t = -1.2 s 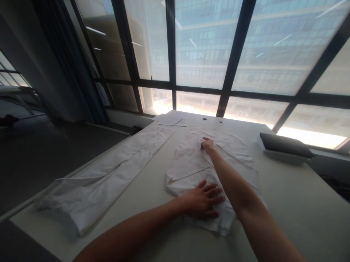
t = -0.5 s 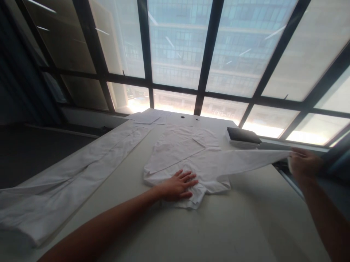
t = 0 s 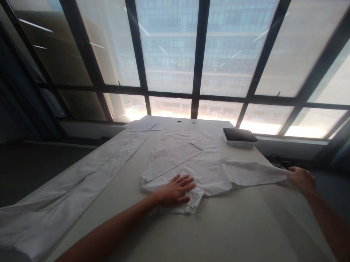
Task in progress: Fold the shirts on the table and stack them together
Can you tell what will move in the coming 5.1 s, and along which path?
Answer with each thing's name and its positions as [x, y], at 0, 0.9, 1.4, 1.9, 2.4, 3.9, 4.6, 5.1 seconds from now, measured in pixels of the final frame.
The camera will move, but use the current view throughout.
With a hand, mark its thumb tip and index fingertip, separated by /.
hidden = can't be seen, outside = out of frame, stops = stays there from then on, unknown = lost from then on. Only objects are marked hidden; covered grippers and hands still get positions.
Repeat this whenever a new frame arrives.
left hand: [190, 201]/[197, 186] [195, 171]/[197, 167] [207, 155]/[205, 150] [137, 120]/[139, 125] [112, 145]/[112, 143] [190, 165]/[191, 158] [178, 160]/[178, 154] [165, 158]/[165, 153]
right hand: [281, 167]/[280, 168] [223, 173]/[222, 168] [203, 168]/[203, 162] [202, 169]/[202, 163] [202, 170]/[202, 163] [197, 160]/[201, 154] [208, 158]/[211, 153] [209, 158]/[210, 154]

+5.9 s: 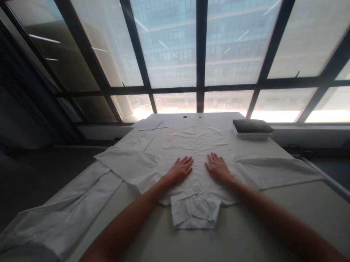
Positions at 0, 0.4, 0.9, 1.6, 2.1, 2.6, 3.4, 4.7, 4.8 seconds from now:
white long-sleeved shirt: [196, 156] [196, 157] [196, 157] [196, 157] [196, 157] [195, 157] [195, 159] [198, 167] [198, 167]
right hand: [206, 163]/[209, 155] [220, 161]/[221, 154] [218, 170]/[218, 160] [211, 171]/[210, 162] [212, 171]/[211, 162] unknown

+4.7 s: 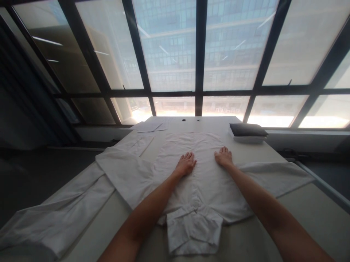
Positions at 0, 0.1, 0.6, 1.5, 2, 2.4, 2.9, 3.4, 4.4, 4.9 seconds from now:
white long-sleeved shirt: [196, 169] [196, 169] [195, 169] [194, 169] [193, 169] [194, 170] [195, 179] [195, 179] [195, 181] [195, 183]
left hand: [196, 161]/[194, 154] [196, 161]/[194, 154] [195, 161]/[194, 155] [186, 156]/[185, 151] [179, 150]/[176, 146] [190, 152]/[189, 146] [192, 158]/[190, 151] [194, 154]/[195, 149] [190, 150]/[189, 145] [189, 144]/[189, 139]
right hand: [217, 152]/[223, 148] [216, 151]/[223, 147] [201, 154]/[202, 148] [214, 150]/[217, 145] [214, 149]/[216, 145] [211, 150]/[212, 145] [214, 154]/[214, 148] [194, 153]/[194, 148] [216, 146]/[219, 142] [216, 146]/[219, 142]

